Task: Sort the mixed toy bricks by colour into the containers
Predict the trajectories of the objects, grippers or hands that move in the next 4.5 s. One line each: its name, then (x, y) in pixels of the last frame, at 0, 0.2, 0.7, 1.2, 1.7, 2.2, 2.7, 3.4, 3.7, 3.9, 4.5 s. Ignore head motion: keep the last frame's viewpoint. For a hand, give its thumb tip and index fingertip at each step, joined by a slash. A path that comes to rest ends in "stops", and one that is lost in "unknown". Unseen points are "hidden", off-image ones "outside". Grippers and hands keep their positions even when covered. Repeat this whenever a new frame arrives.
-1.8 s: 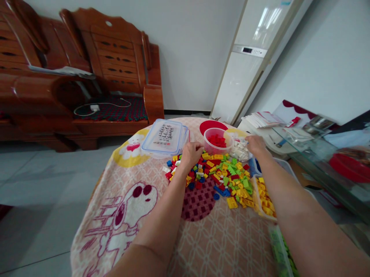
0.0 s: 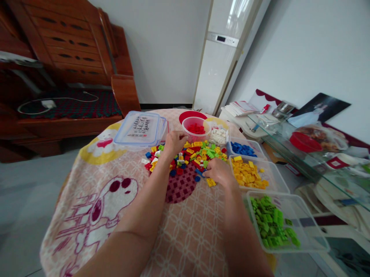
blue brick: (206, 167) (206, 166) (232, 145) hidden hidden hidden hidden hidden hidden hidden hidden
long blue brick: (199, 173) (199, 173) (199, 173) (198, 167) (196, 160) hidden hidden hidden hidden hidden hidden
small blue brick: (197, 179) (197, 179) (197, 179) (197, 179) (197, 179) (197, 179) (197, 179) (239, 145) (243, 147) hidden hidden
left hand: (187, 138)/(189, 140) (185, 137)/(188, 139) (187, 138)/(188, 139) (184, 137)/(186, 138) (185, 137)/(187, 139) (185, 137)/(187, 139) (184, 137)/(186, 138) (184, 136)/(186, 138) (185, 137)/(187, 139) (188, 138)/(191, 139) (195, 140)/(198, 141)
right hand: (206, 173)/(208, 175) (206, 168)/(207, 170) (231, 148)/(233, 145) (198, 172)/(197, 171) (198, 162)/(198, 164) (239, 149)/(243, 143) (199, 176)/(200, 177) (234, 148)/(239, 142) (243, 151)/(250, 140) (233, 148)/(233, 140) (186, 178)/(189, 186)

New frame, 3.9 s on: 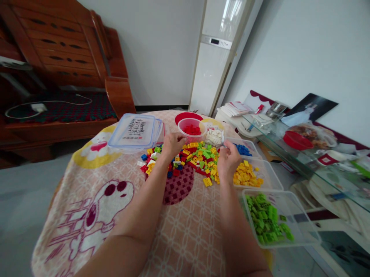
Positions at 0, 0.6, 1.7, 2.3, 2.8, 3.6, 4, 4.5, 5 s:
small green brick: hidden hidden hidden hidden hidden hidden hidden (215, 152) (252, 182)
left hand: (184, 139)/(187, 141) (191, 141)/(193, 142) (210, 157)/(211, 159) (213, 159)/(216, 160) (218, 169)/(225, 167) (218, 168)/(221, 167) (219, 159)/(218, 159) (216, 153)/(215, 152) (248, 186)/(252, 182)
right hand: (228, 148)/(228, 140) (182, 180)/(185, 187) (255, 189)/(248, 186) (254, 188)/(247, 187) (249, 187)/(246, 192) (246, 186)/(248, 194) (245, 186)/(247, 193) (246, 186)/(248, 194) (263, 172)/(258, 177)

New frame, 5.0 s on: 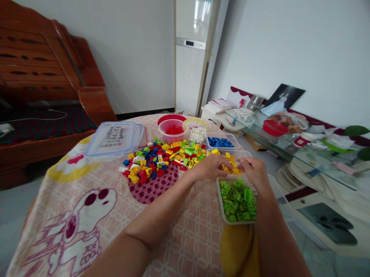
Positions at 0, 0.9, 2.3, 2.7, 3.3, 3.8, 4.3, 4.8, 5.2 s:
small green brick: hidden hidden hidden hidden hidden hidden hidden (207, 153) (233, 178)
left hand: (227, 174)/(230, 171) (199, 158)/(200, 156) (206, 164)/(208, 162) (206, 156)/(208, 154) (210, 156)/(212, 154) (199, 160)/(202, 160) (200, 160)/(199, 161) (208, 156)/(206, 159) (228, 178)/(228, 179)
right hand: (240, 160)/(238, 166) (237, 163)/(235, 169) (236, 164)/(234, 170) (235, 165)/(233, 169) (234, 167)/(233, 174) stops

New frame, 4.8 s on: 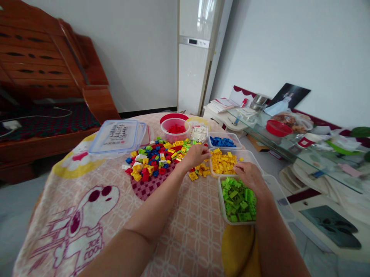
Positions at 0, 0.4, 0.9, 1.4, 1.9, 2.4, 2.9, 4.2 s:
small green brick: (209, 152) (234, 177) hidden hidden hidden hidden hidden hidden
left hand: (210, 155)/(208, 158) (230, 177)/(230, 179) (201, 159)/(205, 160) (200, 161)/(204, 160) (203, 160)/(204, 160) (225, 170)/(226, 171) (190, 150)/(193, 149) (189, 157)/(190, 153)

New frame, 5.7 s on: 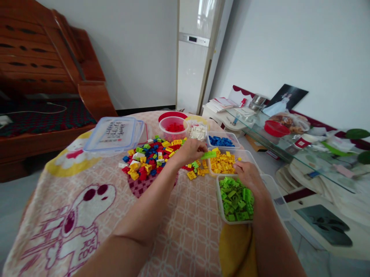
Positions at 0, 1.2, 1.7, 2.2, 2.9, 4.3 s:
long green brick: (209, 155) (228, 202) stops
left hand: (201, 154)/(208, 155) (196, 154)/(196, 151) (201, 150)/(203, 147) (228, 172)/(233, 171) (192, 152)/(196, 152) (226, 177)/(230, 177)

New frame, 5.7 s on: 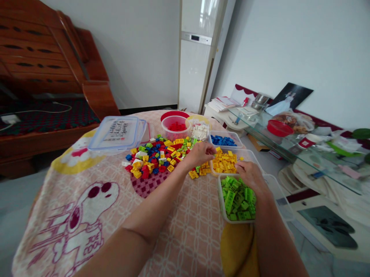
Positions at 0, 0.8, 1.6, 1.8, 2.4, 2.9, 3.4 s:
light green brick: (197, 163) (197, 163) (211, 155) (227, 171) (228, 186) stops
left hand: (212, 158)/(215, 155) (193, 162)/(199, 159) (209, 157)/(209, 157) (223, 172)/(226, 171) (205, 157)/(208, 158) (201, 163)/(204, 163) (208, 162)/(211, 161)

